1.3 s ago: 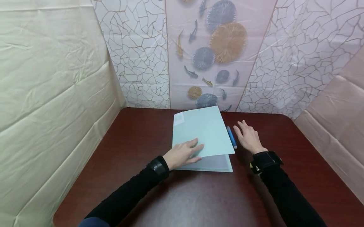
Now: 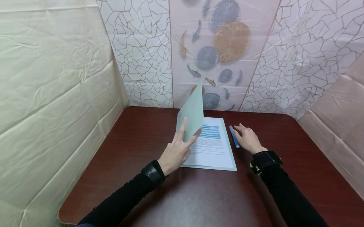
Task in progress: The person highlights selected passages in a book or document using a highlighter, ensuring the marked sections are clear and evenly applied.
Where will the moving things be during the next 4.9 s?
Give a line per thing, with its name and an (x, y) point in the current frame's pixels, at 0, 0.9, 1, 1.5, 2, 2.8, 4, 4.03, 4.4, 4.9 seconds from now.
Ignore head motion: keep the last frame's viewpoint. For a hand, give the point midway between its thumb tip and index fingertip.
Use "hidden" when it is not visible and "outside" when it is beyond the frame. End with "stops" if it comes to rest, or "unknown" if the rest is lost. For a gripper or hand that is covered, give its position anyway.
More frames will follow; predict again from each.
mint green folder with clipped pages: (196, 136) (192, 137) (192, 137) (190, 137) (187, 136) (181, 135) (179, 135) stops
left hand: (198, 139) (183, 132) (182, 131) (177, 129) (170, 126) (147, 126) (158, 141) (159, 141) (165, 147) (176, 155)

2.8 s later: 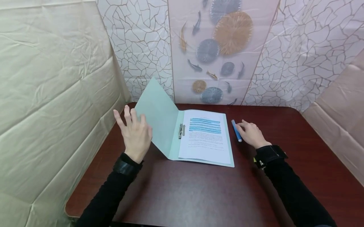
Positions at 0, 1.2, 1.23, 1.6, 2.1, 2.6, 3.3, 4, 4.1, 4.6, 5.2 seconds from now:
left hand: (148, 123) (159, 137) (160, 138) (167, 143) (178, 151) (186, 152) (190, 151) stops
right hand: (240, 124) (239, 125) (239, 125) (238, 125) (238, 126) (237, 127) (236, 132) (236, 127) (236, 127) (238, 132) (240, 135)

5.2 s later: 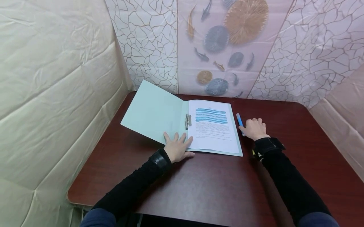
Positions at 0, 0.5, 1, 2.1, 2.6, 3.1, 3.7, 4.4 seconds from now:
blue highlighter: (241, 124) (241, 123) (244, 122) (246, 117) (242, 116) (238, 116) (235, 117) (234, 119)
translucent highlighter cap: (244, 134) hidden hidden (233, 120) (230, 120) (225, 120) (222, 123) (221, 124)
left hand: (197, 145) (195, 141) (196, 139) (197, 138) (198, 137) (199, 135) stops
right hand: (246, 130) (248, 130) (251, 127) (254, 114) (249, 114) (245, 113) (242, 113) (240, 114)

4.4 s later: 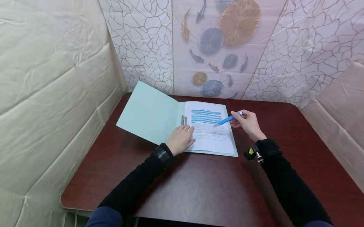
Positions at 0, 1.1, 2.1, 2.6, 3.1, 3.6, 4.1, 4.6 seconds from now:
blue highlighter: (229, 119) (222, 121) (218, 124) (216, 125) stops
translucent highlighter cap: (216, 125) (210, 127) (205, 130) (204, 130) hidden hidden hidden hidden
left hand: (197, 134) (200, 134) (206, 131) (209, 130) (210, 129) (211, 130) stops
right hand: (235, 114) (230, 116) (226, 119) (224, 121) (222, 122) (220, 123) stops

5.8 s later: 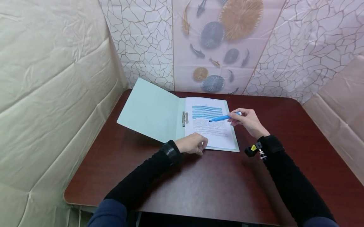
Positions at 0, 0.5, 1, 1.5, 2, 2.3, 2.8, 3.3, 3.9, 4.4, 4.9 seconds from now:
blue highlighter: (225, 117) (226, 113) (229, 110) (229, 107) (229, 104) (226, 105) (217, 108) stops
left hand: (205, 151) (206, 154) (208, 144) (201, 135) stops
right hand: (232, 115) (233, 110) (236, 105) (233, 105) (235, 102) (226, 104) (217, 105) (215, 106) stops

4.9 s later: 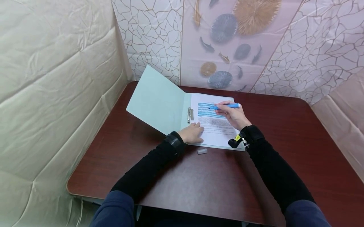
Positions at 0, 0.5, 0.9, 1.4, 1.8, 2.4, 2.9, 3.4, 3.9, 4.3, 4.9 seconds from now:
blue highlighter: (225, 107) (223, 107) (222, 109) (218, 111) (217, 112) (215, 114) (214, 114) stops
right hand: (222, 105) (220, 105) (218, 107) (215, 109) (214, 111) (214, 111) (212, 112) stops

